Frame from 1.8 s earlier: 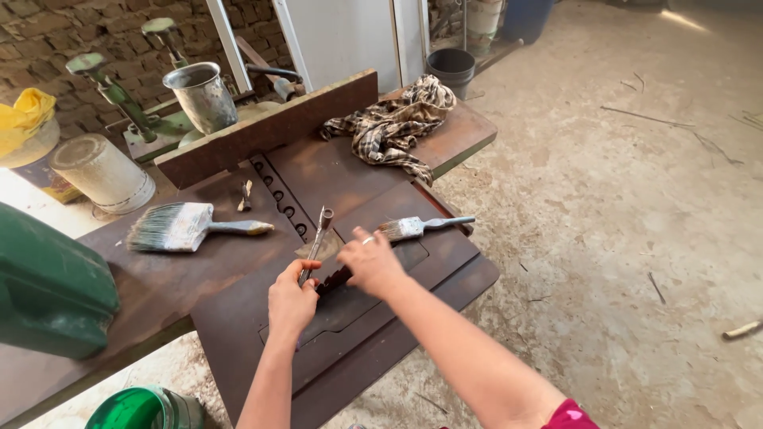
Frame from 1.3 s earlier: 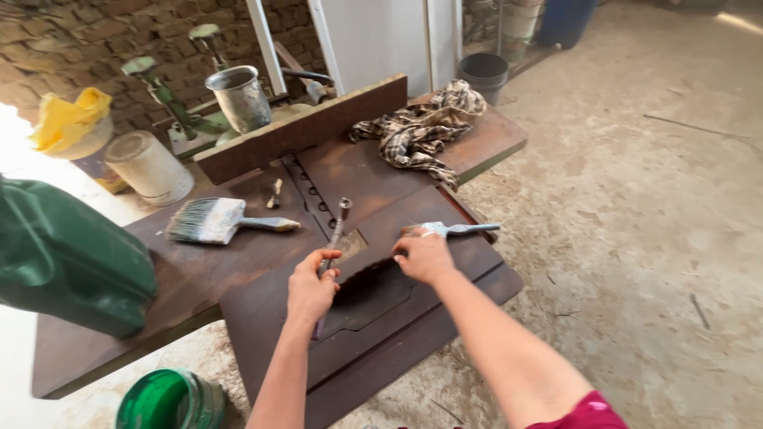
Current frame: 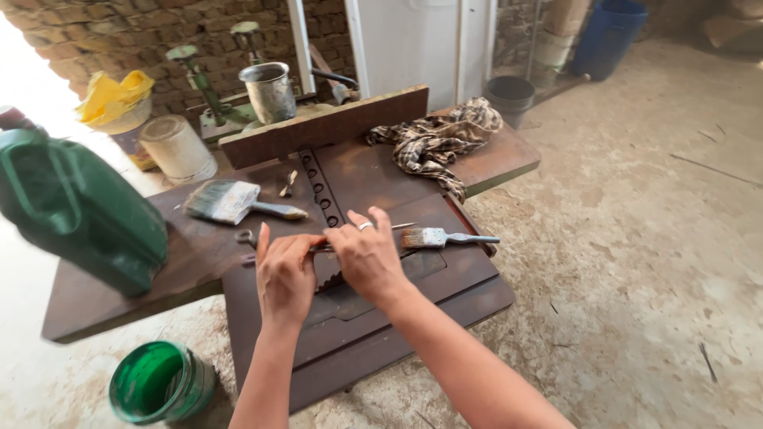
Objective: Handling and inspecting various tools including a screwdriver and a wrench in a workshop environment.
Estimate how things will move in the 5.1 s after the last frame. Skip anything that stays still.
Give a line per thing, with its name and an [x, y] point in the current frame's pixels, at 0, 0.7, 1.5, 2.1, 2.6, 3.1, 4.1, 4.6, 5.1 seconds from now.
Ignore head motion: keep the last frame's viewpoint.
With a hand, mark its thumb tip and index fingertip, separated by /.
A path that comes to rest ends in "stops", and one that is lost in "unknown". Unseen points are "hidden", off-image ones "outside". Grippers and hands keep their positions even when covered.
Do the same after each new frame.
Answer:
metal ring wrench: [298, 244] outside outside hidden hidden hidden hidden hidden hidden
purple-handled screwdriver: [324, 247] outside outside hidden hidden hidden hidden hidden hidden
left hand: [308, 249]/[320, 238] outside outside unknown
right hand: [341, 243]/[329, 232] outside/[121, 426] outside unknown

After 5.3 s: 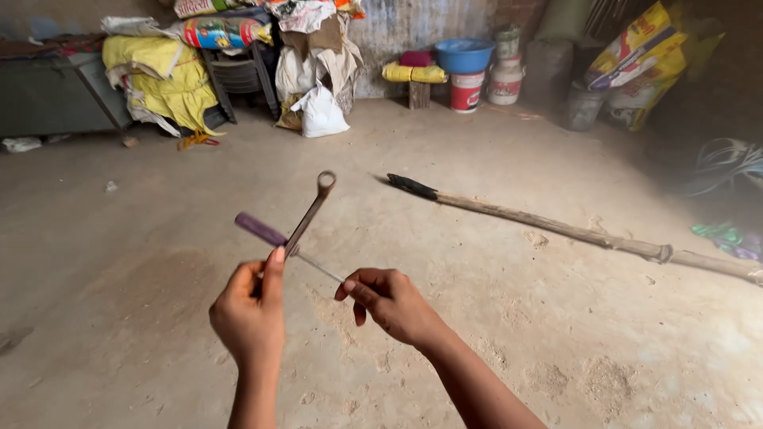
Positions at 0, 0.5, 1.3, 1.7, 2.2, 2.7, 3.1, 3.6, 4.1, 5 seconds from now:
metal ring wrench: [294, 238] [343, 159] [368, 91] [336, 54] [361, 25] [352, 8] outside outside outside outside
purple-handled screwdriver: [310, 262] [344, 174] [377, 98] [376, 52] [396, 30] [371, 7] outside outside outside outside
left hand: [278, 252]/[277, 273] [329, 165]/[314, 180] [362, 95]/[354, 104] [336, 61]/[340, 71] [361, 33]/[358, 30] [351, 15]/[350, 15] outside outside outside outside
right hand: [343, 278]/[339, 298] [362, 184]/[358, 205] [391, 103]/[386, 119] [385, 67]/[379, 78] [398, 38]/[393, 48] [378, 12]/[377, 23] outside/[365, 4] outside outside outside

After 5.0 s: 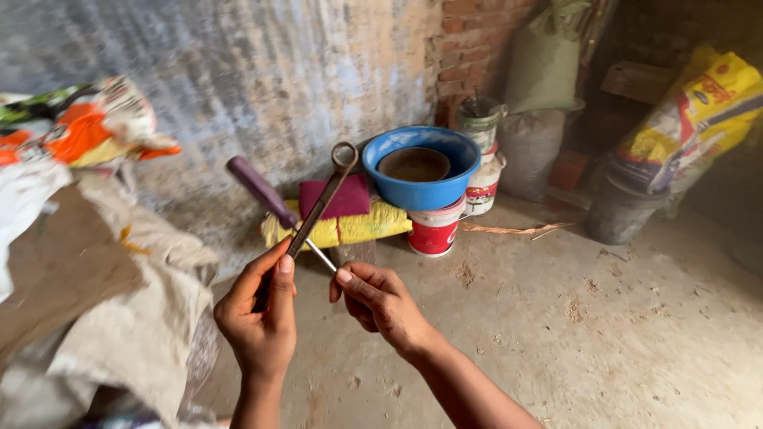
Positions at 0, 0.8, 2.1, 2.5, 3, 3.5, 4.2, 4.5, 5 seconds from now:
metal ring wrench: [304, 231] [380, 128] [497, 39] [484, 54] [474, 114] hidden hidden hidden hidden
purple-handled screwdriver: [317, 251] [411, 149] [489, 56] [480, 74] [471, 120] [462, 189] hidden hidden hidden
left hand: [285, 263]/[282, 244] [368, 148]/[369, 146] [491, 57]/[498, 63] [485, 69]/[485, 77] [467, 131]/[464, 126] [459, 200]/[457, 196] [445, 191]/[439, 182] [481, 132]/[474, 124] [592, 68]/[594, 53]
right hand: [341, 272]/[337, 299] [421, 175]/[412, 195] [496, 77]/[493, 88] [487, 86]/[489, 74] [466, 118]/[467, 117] [458, 187]/[461, 186] [446, 191]/[441, 193] [476, 127]/[482, 131] [612, 87]/[626, 69]

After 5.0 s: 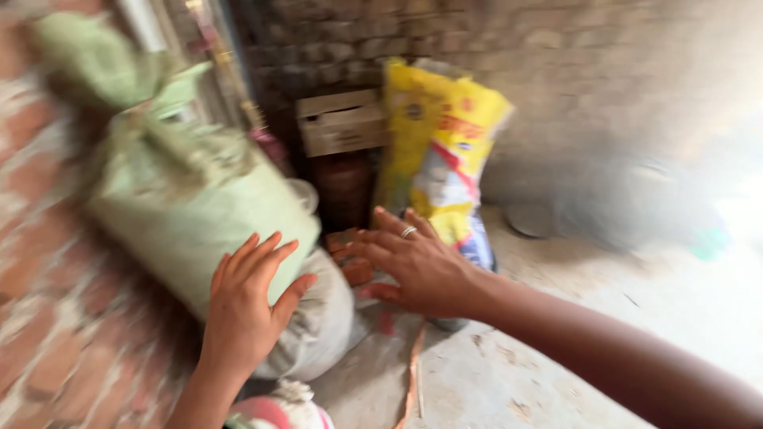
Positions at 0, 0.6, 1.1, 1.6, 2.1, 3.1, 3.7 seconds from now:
left hand: [310, 277]/[289, 242] [555, 256]/[542, 178] outside outside outside unknown
right hand: [362, 295]/[352, 244] [558, 301]/[560, 232] [756, 335]/outside outside outside unknown

